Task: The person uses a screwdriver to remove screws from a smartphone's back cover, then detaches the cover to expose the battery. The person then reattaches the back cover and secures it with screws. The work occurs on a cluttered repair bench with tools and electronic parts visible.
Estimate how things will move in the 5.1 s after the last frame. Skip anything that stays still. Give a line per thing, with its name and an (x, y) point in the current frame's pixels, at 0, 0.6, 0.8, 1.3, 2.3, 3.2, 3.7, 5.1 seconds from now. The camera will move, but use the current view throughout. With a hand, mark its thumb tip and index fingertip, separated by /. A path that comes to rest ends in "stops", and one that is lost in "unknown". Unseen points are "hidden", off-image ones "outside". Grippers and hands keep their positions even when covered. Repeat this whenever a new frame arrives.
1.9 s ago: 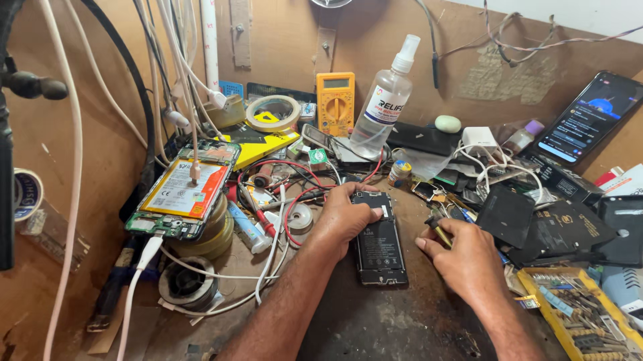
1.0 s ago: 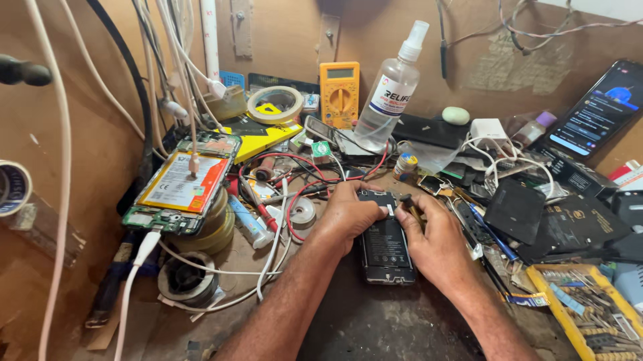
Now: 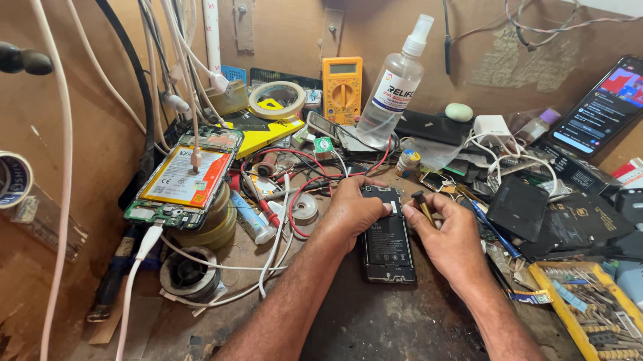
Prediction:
yellow-green screwdriver with black cap: (430, 217) (438, 213) (445, 206) (457, 190) (442, 201) (437, 194) (430, 192) (430, 193)
right hand: (408, 211)/(409, 209) (420, 205)/(419, 204) (429, 201)/(425, 195) (454, 186)/(454, 180) (431, 205)/(467, 167) (424, 194)/(452, 178) (416, 196)/(438, 178) (409, 196)/(432, 173)

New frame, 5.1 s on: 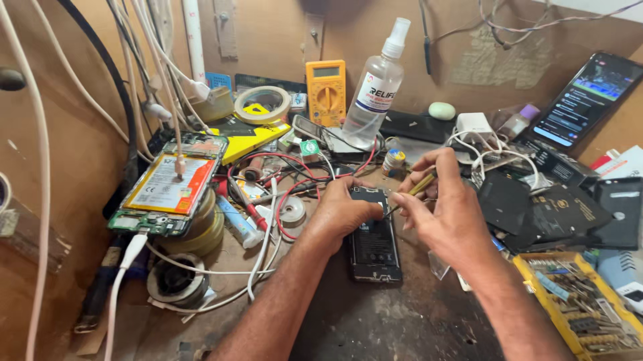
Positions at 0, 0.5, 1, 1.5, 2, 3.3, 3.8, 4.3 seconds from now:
black smartphone with exposed battery: (374, 236) (375, 236) (369, 236) (371, 235) (371, 235) (375, 242) (382, 247) (381, 248)
yellow-green screwdriver with black cap: (415, 191) (414, 189) (412, 193) (421, 203) (431, 208) (435, 224) (429, 202) (413, 205)
left hand: (381, 211)/(370, 190) (381, 213)/(372, 190) (379, 213)/(370, 189) (379, 212)/(367, 190) (379, 212)/(367, 190) (380, 214)/(383, 193) (379, 220)/(381, 202) (381, 213)/(388, 202)
right hand: (395, 194)/(416, 171) (396, 191)/(414, 173) (398, 195)/(419, 180) (404, 202)/(431, 179) (418, 201)/(446, 182) (416, 220)/(428, 223) (409, 192)/(406, 198) (395, 202)/(397, 199)

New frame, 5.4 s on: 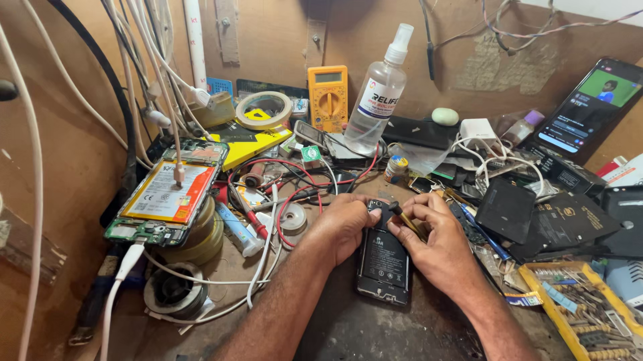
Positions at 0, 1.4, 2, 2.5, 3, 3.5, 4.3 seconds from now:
yellow-green screwdriver with black cap: (411, 226) (426, 214) (440, 203) (434, 205) (429, 209) stops
left hand: (380, 214)/(391, 207) (380, 212)/(391, 205) (385, 217)/(388, 203) (381, 212)/(382, 199) (384, 212)/(384, 197) (384, 211)/(373, 195) (385, 212)/(384, 198)
right hand: (391, 228)/(400, 227) (408, 210)/(413, 212) (434, 202)/(436, 194) (429, 207)/(459, 168) (424, 209)/(451, 171) (424, 211)/(450, 175) (423, 209)/(447, 176)

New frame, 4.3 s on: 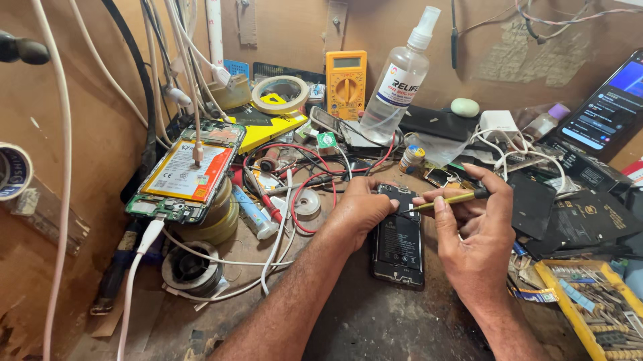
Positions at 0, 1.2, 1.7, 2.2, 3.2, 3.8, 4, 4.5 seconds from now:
yellow-green screwdriver with black cap: (442, 202) (449, 204) (445, 205) (443, 203) (432, 190) stops
right hand: (439, 202)/(466, 169) (444, 203)/(475, 170) (440, 203)/(470, 172) (438, 202)/(467, 170) (421, 190)/(432, 174) (416, 191)/(430, 178) (413, 188)/(438, 178) (416, 190)/(429, 172)

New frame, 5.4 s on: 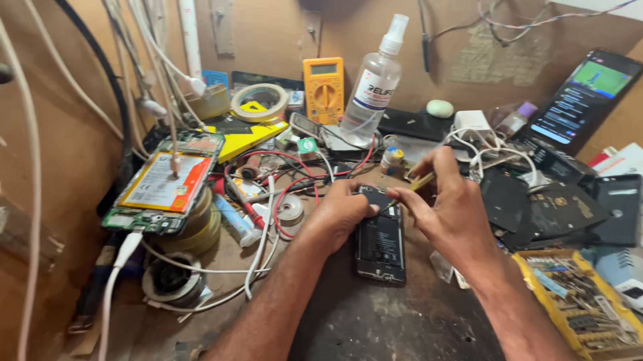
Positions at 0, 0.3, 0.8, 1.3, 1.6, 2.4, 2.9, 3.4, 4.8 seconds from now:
yellow-green screwdriver with black cap: (410, 190) (408, 190) (411, 188) (409, 189) (408, 187) (407, 187) (461, 209) (457, 229) (434, 243)
left hand: (373, 207)/(378, 191) (374, 209)/(381, 194) (373, 210)/(381, 195) (373, 209)/(379, 196) (372, 208)/(380, 195) (373, 205)/(379, 193) (372, 207)/(377, 194) (371, 210)/(373, 196) (376, 208)/(360, 196)
right hand: (394, 192)/(421, 175) (396, 189)/(423, 174) (395, 189)/(411, 172) (395, 189)/(413, 175) (385, 185)/(417, 175) (390, 183)/(413, 169) (437, 200)/(461, 193) (440, 219)/(450, 220) (590, 159)/(600, 154)

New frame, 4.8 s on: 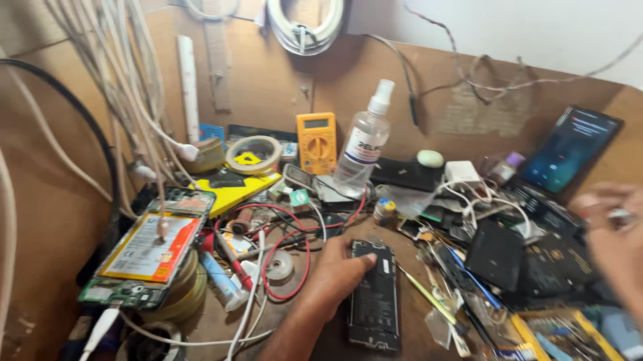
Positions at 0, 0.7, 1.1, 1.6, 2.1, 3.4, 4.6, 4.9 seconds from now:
left hand: (371, 255)/(355, 242) (375, 261)/(370, 256) (373, 262)/(366, 255) (374, 260)/(373, 256) (375, 259)/(372, 254) (377, 256)/(374, 250) (374, 256)/(374, 253) (374, 258)/(373, 257)
right hand: (581, 207)/(591, 201) (551, 200)/(562, 164) (542, 200)/(564, 168) (538, 205)/(555, 177) (570, 195)/(586, 172) (444, 252)/(451, 232) (477, 253)/(478, 246) (491, 253)/(490, 250)

